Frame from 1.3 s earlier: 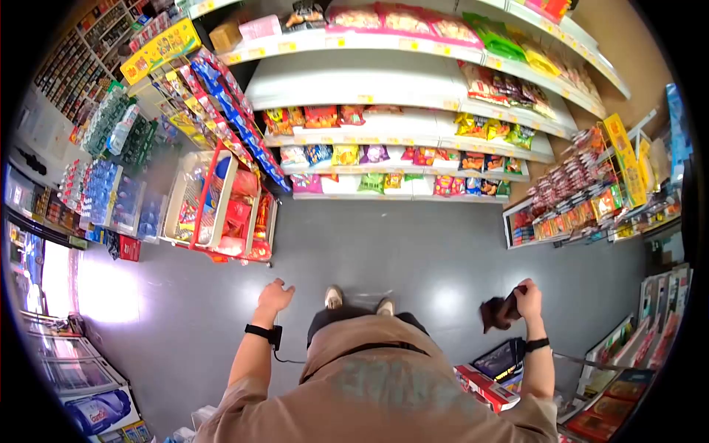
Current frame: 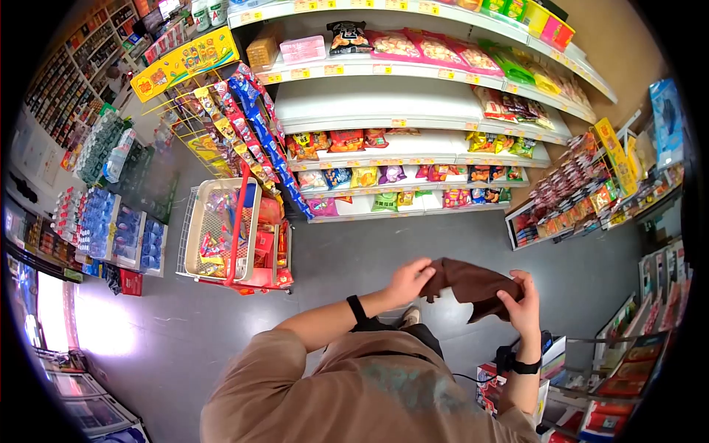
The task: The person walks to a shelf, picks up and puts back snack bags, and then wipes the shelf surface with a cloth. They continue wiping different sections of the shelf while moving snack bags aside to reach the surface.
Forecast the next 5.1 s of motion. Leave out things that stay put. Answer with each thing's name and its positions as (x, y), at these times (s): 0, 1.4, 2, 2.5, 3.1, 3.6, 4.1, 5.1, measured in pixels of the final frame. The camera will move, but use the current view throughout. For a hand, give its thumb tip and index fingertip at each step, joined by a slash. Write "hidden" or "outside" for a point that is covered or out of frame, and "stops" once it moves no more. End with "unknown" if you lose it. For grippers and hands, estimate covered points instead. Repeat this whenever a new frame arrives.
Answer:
dark brown cloth: (471, 284) (506, 202) (453, 157) (368, 133) (293, 105) (300, 107) (331, 106) (301, 114)
left hand: (433, 273)/(435, 268) (465, 186)/(463, 180) (431, 154)/(429, 152) (339, 132)/(330, 125) (289, 213)/(285, 216) (291, 212)/(288, 217) (292, 215)/(288, 220) (290, 239)/(284, 244)
right hand: (500, 294)/(509, 276) (539, 184)/(539, 183) (480, 151)/(477, 156) (372, 119)/(372, 109) (305, 106)/(299, 101) (304, 105)/(303, 103) (312, 98)/(309, 95) (287, 109)/(278, 109)

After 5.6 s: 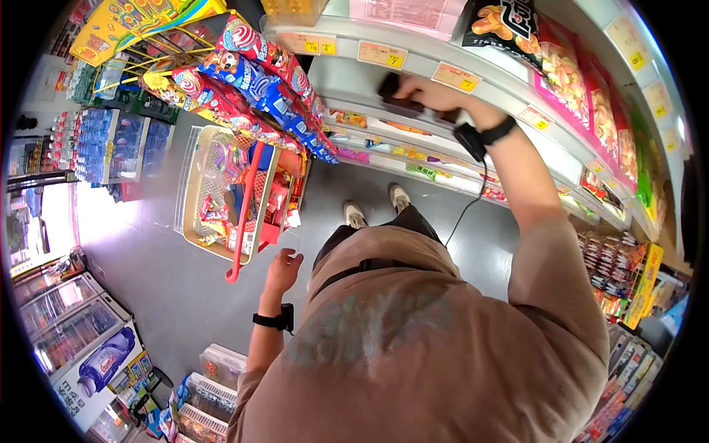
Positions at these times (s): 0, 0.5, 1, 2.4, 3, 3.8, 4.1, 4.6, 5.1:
dark brown cloth: (403, 99) (535, 239) (527, 284) (524, 349) (545, 322) (511, 282) (493, 259) (532, 243) (574, 203)
left hand: (299, 256)/(291, 253) (320, 223)/(312, 216) (366, 219)/(358, 209) (419, 297)/(408, 283) (463, 293)/(464, 268) (486, 258)/(484, 246) (495, 235)/(501, 233) (533, 226)/(536, 222) (496, 162)/(507, 129)
right hand: (414, 100)/(399, 99) (557, 233)/(557, 227) (548, 285)/(552, 284) (551, 343)/(550, 341) (551, 317)/(552, 311) (536, 299)/(528, 286) (522, 301)/(513, 295) (534, 253)/(547, 223) (574, 208)/(581, 203)

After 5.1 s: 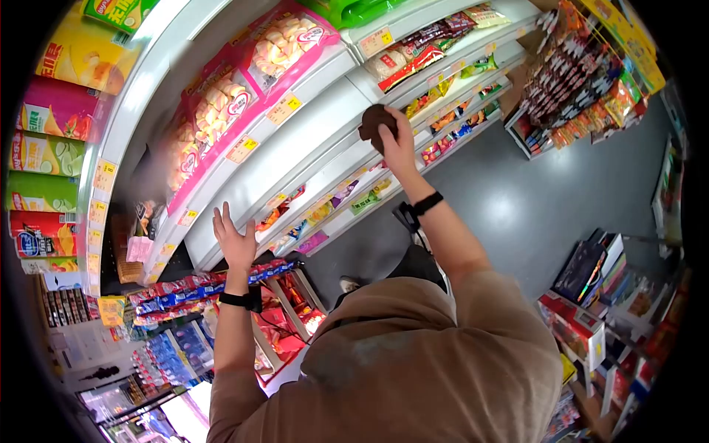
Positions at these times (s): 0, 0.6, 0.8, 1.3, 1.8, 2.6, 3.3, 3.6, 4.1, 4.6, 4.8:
dark brown cloth: (377, 125) (340, 150) (364, 134) (357, 132) (300, 175) (320, 158) (303, 181) (257, 227) (248, 236) (243, 243) (258, 218)
left hand: (252, 222)/(228, 205) (248, 224)/(239, 215) (248, 224)/(239, 214) (248, 224)/(239, 213) (246, 224)/(237, 211) (245, 226)/(235, 211) (239, 228)/(228, 213) (228, 241)/(214, 229) (219, 249)/(207, 240) stops
right hand: (382, 129)/(386, 112) (334, 149)/(341, 137) (355, 127)/(364, 118) (344, 134)/(354, 124) (292, 175)/(298, 163) (304, 164)/(311, 154) (291, 177)/(298, 167) (257, 225)/(252, 212) (245, 232)/(243, 222) (241, 239)/(235, 230) (252, 220)/(252, 210)

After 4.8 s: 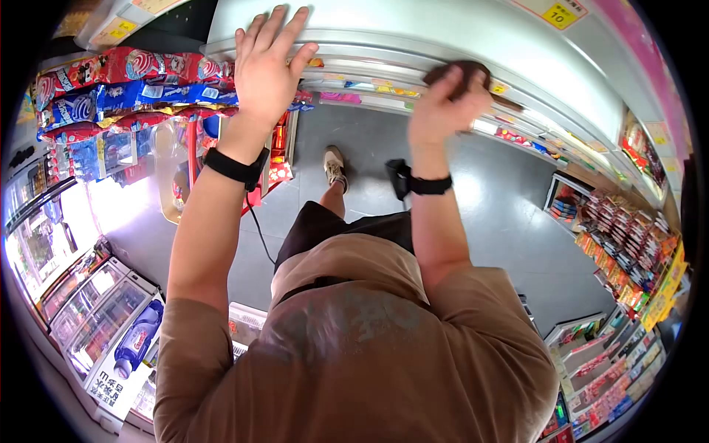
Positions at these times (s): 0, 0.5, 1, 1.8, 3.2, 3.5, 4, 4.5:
dark brown cloth: (460, 79) (414, 69) (426, 75) (276, 64) (249, 54) (284, 64) (285, 64) (245, 67)
left hand: (319, 46)/(312, 9) (283, 47)/(296, 10) (270, 56)/(289, 9) (246, 35)/(258, 6) (201, 61)/(191, 40) (289, 106)/(276, 80) (315, 69)/(269, 56) (265, 59)/(226, 58)
right hand: (440, 66)/(468, 63) (390, 61)/(412, 52) (405, 70)/(427, 62) (268, 64)/(267, 48) (252, 78)/(241, 43) (291, 76)/(283, 40) (362, 62)/(344, 17) (428, 81)/(431, 32)

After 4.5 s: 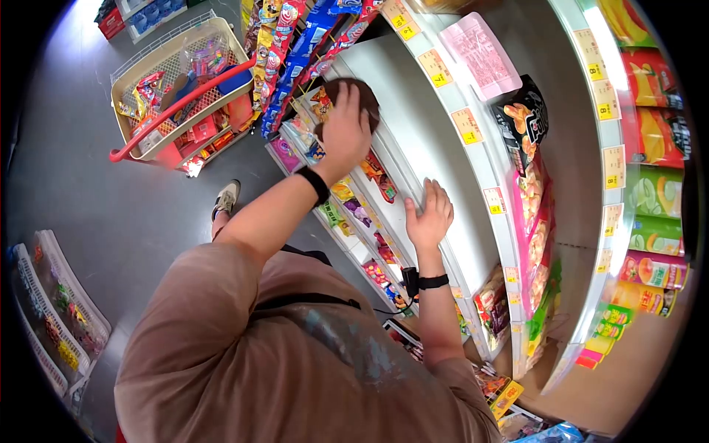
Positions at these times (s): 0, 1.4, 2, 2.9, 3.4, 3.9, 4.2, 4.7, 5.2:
dark brown cloth: (352, 103) (341, 79) (343, 78) (346, 104) (380, 153) (364, 232) (366, 228) (352, 223) (345, 238)
left hand: (364, 114)/(354, 87) (346, 80)/(338, 55) (349, 80)/(340, 53) (349, 98)/(336, 74) (383, 167)/(378, 136) (376, 229)/(382, 223) (377, 223)/(376, 212) (362, 214)/(356, 203) (353, 228)/(353, 217)
right hand: (408, 200)/(430, 181) (407, 198)/(428, 182) (406, 199)/(427, 183) (408, 197)/(429, 182) (410, 200)/(432, 183) (437, 225)/(454, 216) (424, 296)/(435, 292) (330, 356)/(329, 357) (324, 351)/(323, 354)

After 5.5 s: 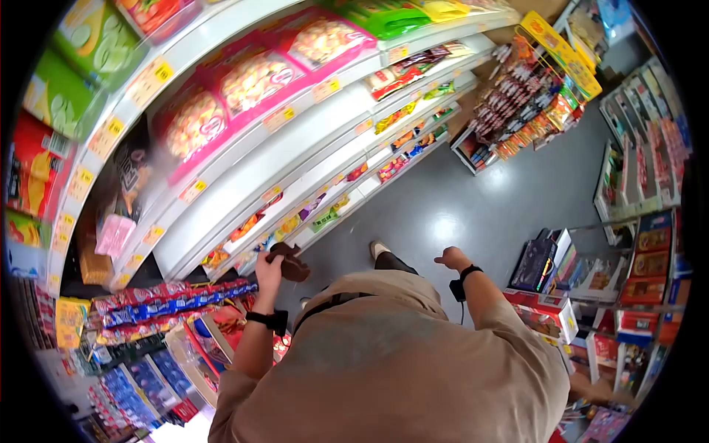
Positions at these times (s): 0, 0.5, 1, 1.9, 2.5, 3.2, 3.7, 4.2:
dark brown cloth: (289, 262) (291, 259) (290, 257) (292, 266) (289, 275) (283, 279) (284, 287) (288, 278)
left hand: (279, 256)/(272, 255) (279, 250)/(274, 249) (278, 247)/(274, 247) (283, 255)/(278, 254) (281, 264)/(276, 265) (276, 268)/(268, 267) (272, 271)/(264, 268) (283, 261)/(276, 255)
right hand: (435, 262)/(443, 260) (431, 262)/(438, 260) (430, 272)/(438, 270) (431, 264)/(438, 266) (428, 269)/(435, 265) (422, 263)/(431, 268) (423, 254)/(428, 253) (425, 272)/(430, 272)

